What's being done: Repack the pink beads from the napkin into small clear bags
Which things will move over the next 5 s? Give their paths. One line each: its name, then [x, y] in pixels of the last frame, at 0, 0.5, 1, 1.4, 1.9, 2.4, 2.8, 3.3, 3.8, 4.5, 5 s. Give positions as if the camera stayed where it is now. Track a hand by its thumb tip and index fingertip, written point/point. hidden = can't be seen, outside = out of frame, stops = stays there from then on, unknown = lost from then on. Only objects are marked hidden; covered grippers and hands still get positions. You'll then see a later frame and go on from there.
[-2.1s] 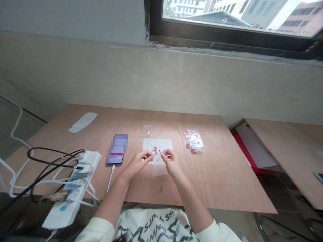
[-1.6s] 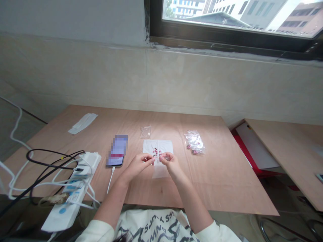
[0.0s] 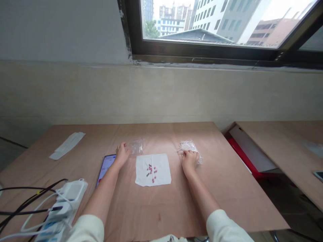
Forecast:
small clear plastic bag: [185, 150] [149, 186] [141, 209] [141, 209] [144, 211] [146, 199] [143, 198] [149, 194] [146, 191] [143, 176] [143, 175]
left hand: [129, 148]/[128, 143] [149, 186]/[148, 193] [146, 206]/[141, 209] [146, 201]/[142, 206] [148, 202]/[143, 207] [143, 192]/[139, 195] [143, 195]/[147, 188] [149, 199]/[154, 193] [143, 186]/[143, 190] [138, 173]/[137, 176] [138, 171]/[138, 174]
right hand: [185, 153]/[183, 152] [155, 188]/[147, 190] [140, 198]/[146, 206] [145, 199]/[150, 207] [150, 198]/[151, 206] [152, 190]/[154, 197] [150, 197]/[154, 204] [153, 191]/[147, 190] [148, 187]/[148, 185] [148, 175]/[151, 178] [150, 177]/[152, 179]

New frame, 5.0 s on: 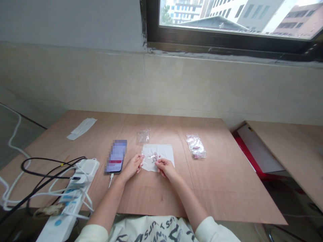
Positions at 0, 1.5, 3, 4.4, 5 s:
small clear plastic bag: [149, 161] [150, 160] [150, 160] [151, 159] [147, 154]
left hand: [145, 156]/[144, 159] [149, 154]/[148, 156] [150, 152]/[148, 155] [152, 151]/[148, 155] [147, 154]/[143, 149]
right hand: [156, 162]/[157, 165] [156, 162]/[158, 164] [156, 161]/[158, 164] [158, 157]/[156, 162] [167, 156]/[167, 156]

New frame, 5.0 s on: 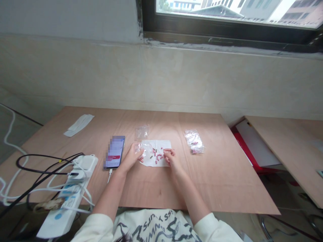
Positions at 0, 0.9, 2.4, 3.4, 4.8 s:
small clear plastic bag: [144, 150] [139, 154] [147, 173] [149, 171] [140, 130]
left hand: [145, 149]/[141, 145] [141, 155]/[137, 151] [146, 161]/[146, 163] [148, 160]/[147, 164] [138, 130]/[135, 124]
right hand: [165, 151]/[165, 151] [162, 151]/[161, 151] [154, 161]/[155, 163] [153, 161]/[156, 162] [194, 142]/[196, 139]

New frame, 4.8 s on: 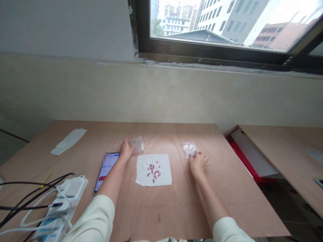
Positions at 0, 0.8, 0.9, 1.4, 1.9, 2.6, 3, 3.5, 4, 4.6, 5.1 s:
small clear plastic bag: [192, 153] [158, 178] [155, 186] [146, 192] [150, 200] [147, 204] [146, 202] [149, 182] [151, 182] [143, 176] [143, 174]
left hand: [134, 145]/[131, 138] [147, 172]/[151, 170] [148, 179]/[151, 178] [150, 191]/[145, 192] [153, 202]/[147, 205] [153, 198]/[151, 203] [150, 194]/[148, 204] [144, 179]/[141, 185] [143, 179]/[145, 179] [137, 171]/[136, 176] [135, 172]/[135, 175]
right hand: [193, 155]/[195, 152] [171, 181]/[169, 183] [166, 186]/[163, 189] [148, 185]/[151, 191] [149, 194]/[153, 197] [147, 191]/[151, 198] [149, 195]/[152, 197] [154, 179]/[156, 182] [149, 179]/[148, 178] [152, 175]/[153, 176] [150, 176]/[151, 178]

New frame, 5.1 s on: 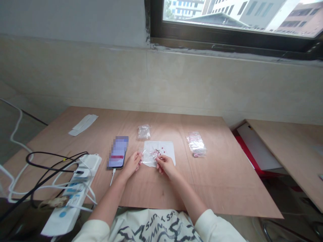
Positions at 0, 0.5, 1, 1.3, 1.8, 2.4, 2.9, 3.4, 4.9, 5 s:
small clear plastic bag: [149, 156] [149, 154] [150, 153] [150, 153] [151, 153] [152, 154] stops
left hand: [143, 153]/[142, 157] [144, 152]/[142, 154] [145, 153]/[143, 152] [146, 152]/[143, 152] [147, 153]/[143, 154] [148, 151]/[146, 153] [148, 150]/[146, 156] [152, 151]/[149, 153] [150, 155]/[152, 157] [149, 159]/[151, 160]
right hand: [156, 157]/[156, 160] [172, 152]/[173, 153] [186, 150]/[186, 150] [188, 151]/[186, 150] [165, 152]/[165, 153] [158, 152]/[160, 156] [159, 151]/[163, 156] stops

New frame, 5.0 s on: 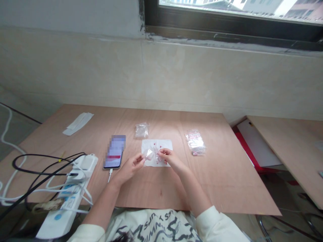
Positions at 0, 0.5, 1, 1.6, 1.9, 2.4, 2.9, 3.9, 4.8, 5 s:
small clear plastic bag: [151, 155] [151, 165] [154, 164] [156, 164] [151, 167] [155, 168] [150, 166] [138, 128] stops
small clear plastic bag: hidden hidden hidden hidden hidden hidden hidden [193, 138] [185, 151] [181, 158]
left hand: [146, 159]/[149, 161] [144, 153]/[147, 153] [149, 154]/[149, 156] [152, 156]/[151, 157] [151, 157]/[152, 159] [152, 155]/[151, 158] [147, 153]/[147, 156] [135, 126]/[132, 121] [152, 152]/[154, 151] [157, 156]/[159, 156]
right hand: [158, 153]/[160, 156] [156, 152]/[155, 153] [160, 153]/[162, 157] [158, 153]/[160, 156] [154, 157]/[155, 158] [158, 156]/[163, 158] [156, 154]/[160, 157] [196, 143]/[194, 143] [186, 151]/[189, 149] [183, 153]/[182, 155]

